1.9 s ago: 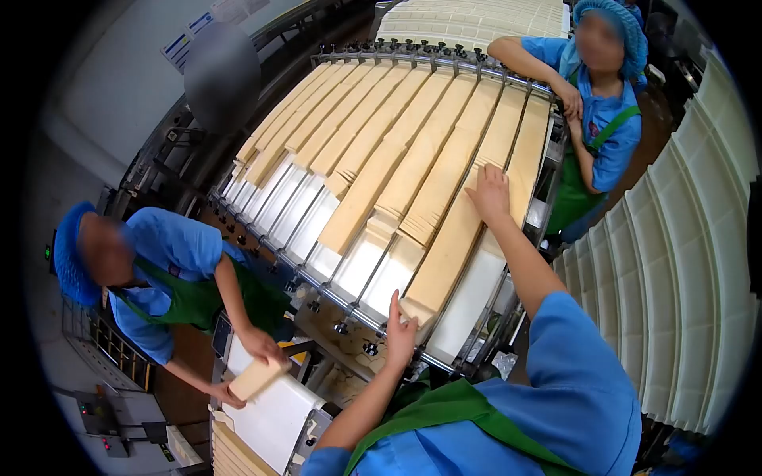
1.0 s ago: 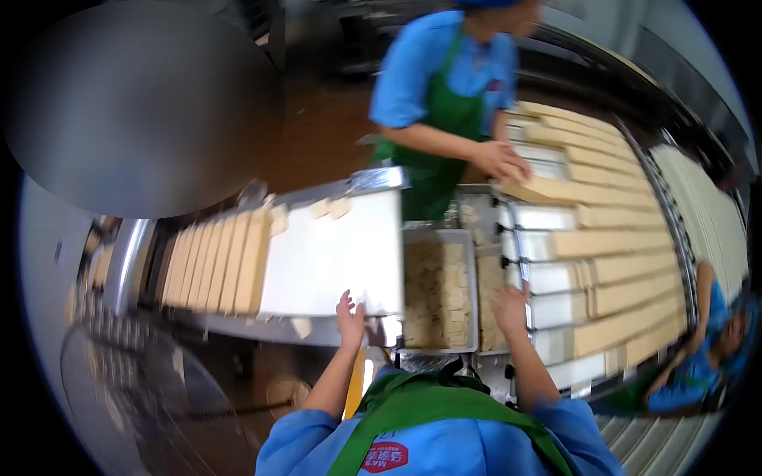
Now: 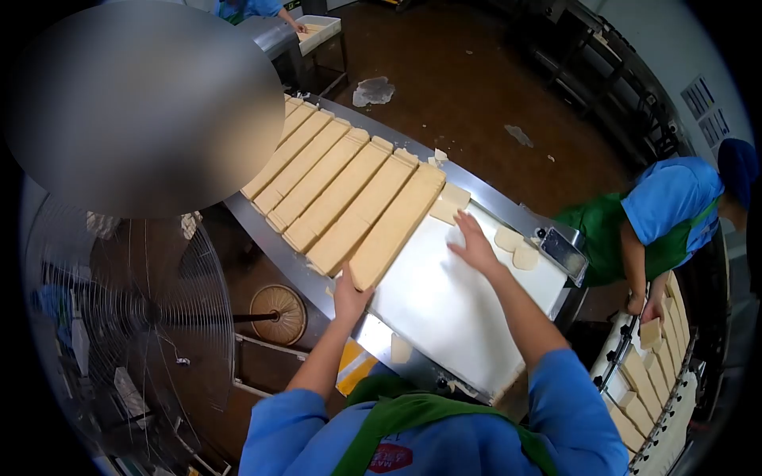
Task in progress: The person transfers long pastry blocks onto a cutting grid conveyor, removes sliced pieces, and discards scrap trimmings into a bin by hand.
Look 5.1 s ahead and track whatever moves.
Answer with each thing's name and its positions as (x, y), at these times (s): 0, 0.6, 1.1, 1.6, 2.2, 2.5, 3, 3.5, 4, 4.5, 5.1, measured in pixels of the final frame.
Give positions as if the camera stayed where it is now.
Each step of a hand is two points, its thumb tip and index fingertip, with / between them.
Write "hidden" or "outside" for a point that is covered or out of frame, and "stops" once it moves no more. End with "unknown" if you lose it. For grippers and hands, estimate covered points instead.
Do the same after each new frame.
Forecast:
long sliced pastry block: (399, 226) (445, 270) (474, 322) (546, 450) outside outside outside outside stops
left hand: (370, 288)/(345, 259) (385, 314)/(383, 276) (413, 334)/(414, 290) (497, 442)/(522, 415) outside outside outside/(547, 475) (407, 428)/(398, 420) (394, 441)/(391, 442) (407, 465)/(410, 457) (384, 448)/(384, 445)
right hand: (450, 246)/(456, 217) (497, 239)/(503, 234) (500, 347)/(527, 312) (546, 460)/(579, 449) outside outside outside (536, 466)/(552, 462) stops

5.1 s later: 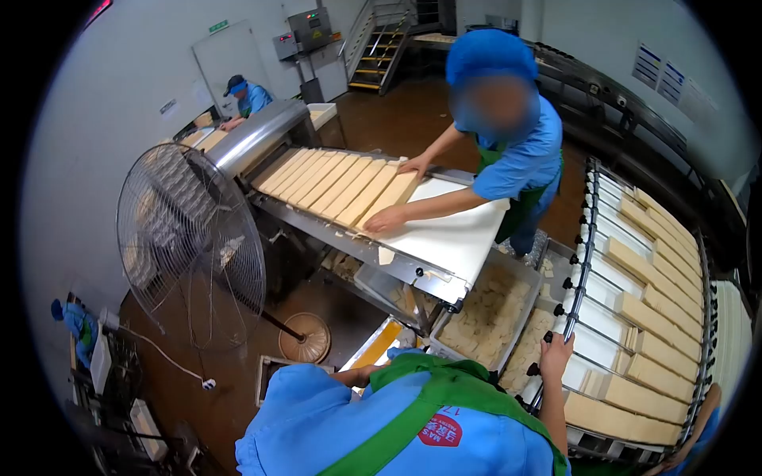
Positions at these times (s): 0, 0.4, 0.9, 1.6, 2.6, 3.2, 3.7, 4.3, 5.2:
long sliced pastry block: (368, 194) (368, 194) (368, 194) (376, 175) (425, 196) (475, 215) (575, 305) (612, 334) (634, 344)
small pastry end trimming: hidden hidden hidden hidden hidden hidden (519, 288) (570, 317) (574, 316)
left hand: (388, 371)/(389, 374) (387, 375)/(383, 374) (363, 300)/(361, 298) (370, 215)/(353, 205) (376, 224)/(379, 204) (419, 237)/(423, 208) (530, 285)/(536, 263) (571, 318)/(577, 299) (567, 314)/(582, 299)
right hand: (544, 342)/(554, 334) (543, 343)/(554, 336) (542, 340)/(553, 334) (484, 244)/(487, 237) (470, 204)/(471, 204) (489, 242)/(510, 220) (599, 334)/(607, 349) (629, 355)/(634, 365) (581, 338)/(605, 336)

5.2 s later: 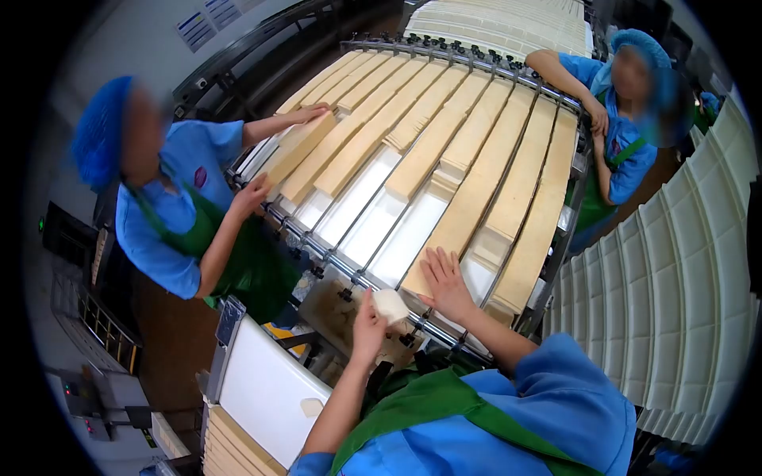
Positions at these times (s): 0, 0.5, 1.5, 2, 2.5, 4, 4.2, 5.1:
long sliced pastry block: (451, 236) (497, 183) (497, 183) (497, 183) (497, 183) (497, 183) (497, 183) hidden
long sliced pastry block: (244, 443) (244, 443) (240, 442) (259, 419) (270, 409) (365, 178) (365, 183) (377, 164)
small pastry end trimming: hidden hidden hidden hidden hidden (331, 226) (320, 237) hidden
left hand: (385, 318)/(369, 288) (288, 417)/(277, 416) (275, 467)/outside (280, 460)/(261, 456) (288, 442)/(264, 440) (329, 233)/(313, 213) (315, 247)/(299, 227) (291, 446)/(280, 444)
right hand: (419, 298)/(425, 262) (386, 297)/(377, 267) (220, 411)/(206, 402) (245, 367)/(248, 364) (284, 390)/(255, 370) (396, 138)/(412, 120) (388, 147)/(406, 127) (331, 293)/(324, 284)

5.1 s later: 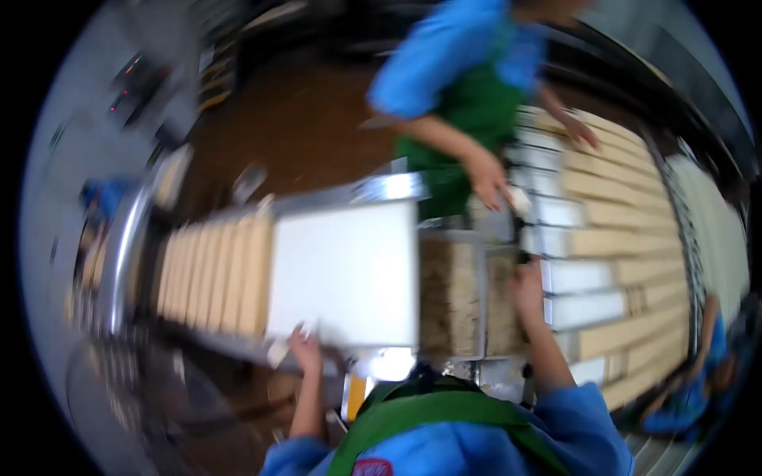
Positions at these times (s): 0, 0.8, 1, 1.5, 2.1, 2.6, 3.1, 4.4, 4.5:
long sliced pastry block: (255, 274) (276, 274) (276, 276) (346, 298) (450, 302) (579, 309) (615, 307) (630, 316) (630, 316)
small pastry end trimming: hidden hidden hidden hidden hidden (536, 315) (573, 316) hidden hidden
left hand: (310, 337)/(300, 325) (267, 324)/(244, 317) (270, 321)/(245, 311) (294, 336)/(274, 303) (395, 339)/(383, 297) (549, 320)/(559, 294) (573, 318)/(580, 290) (420, 352)/(422, 346) (421, 352)/(422, 347)
right hand: (517, 284)/(519, 272) (272, 241)/(265, 220) (265, 238)/(260, 218) (410, 252)/(412, 240) (495, 319)/(521, 279) (614, 289)/(619, 300) (643, 294)/(652, 296) (528, 334)/(527, 335) (528, 333)/(527, 335)

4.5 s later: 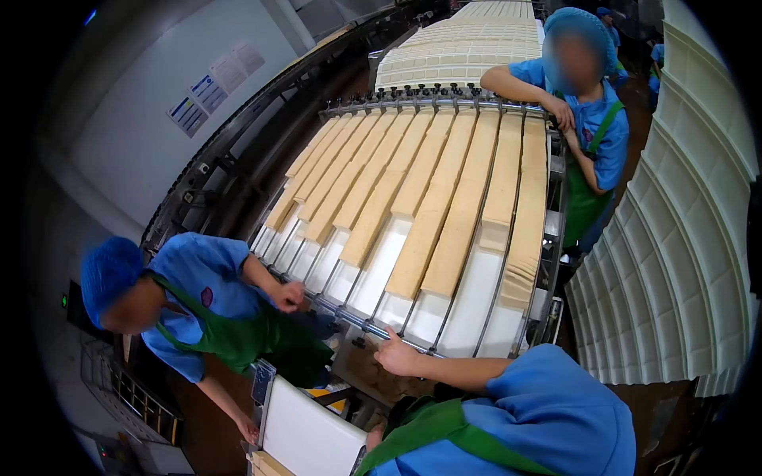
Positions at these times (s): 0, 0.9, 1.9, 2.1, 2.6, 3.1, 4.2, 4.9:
left hand: (385, 429)/(385, 425) (324, 420)/(319, 413) (412, 400)/(404, 373) (410, 400)/(401, 373) (251, 387)/(226, 375) (342, 369)/(330, 350) (408, 397)/(406, 379) (402, 411)/(401, 396)
right hand: (384, 358)/(387, 359) (381, 363)/(382, 362) (382, 370)/(382, 369) (376, 371)/(376, 369) (529, 207)/(534, 173) (474, 254)/(473, 238) (544, 193)/(538, 186) (391, 371)/(389, 366)

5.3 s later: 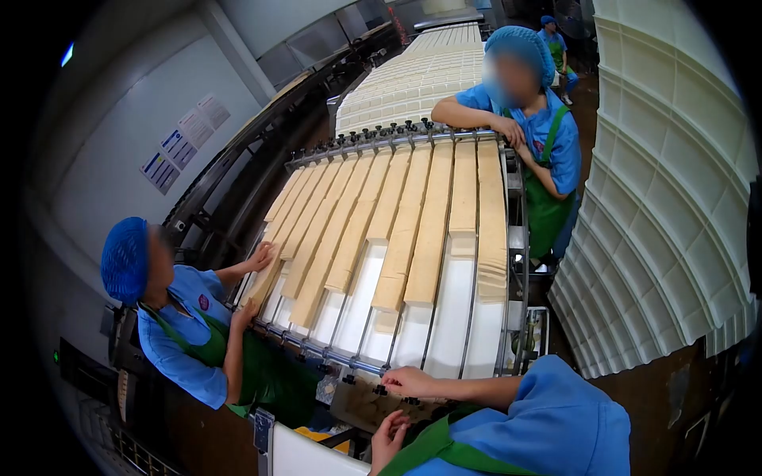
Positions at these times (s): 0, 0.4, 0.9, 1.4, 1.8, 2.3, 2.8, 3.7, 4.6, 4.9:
long sliced pastry block: hidden hidden outside outside outside outside outside (358, 273) hidden hidden
left hand: (404, 425)/(401, 412) (386, 433)/(382, 421) outside outside outside outside outside (352, 332)/(339, 318) outside outside
right hand: (388, 387)/(385, 383) (374, 397)/(372, 394) (334, 468)/(330, 466) outside outside (280, 468)/(277, 462) (318, 463)/(290, 448) (345, 318)/(350, 293) outside outside

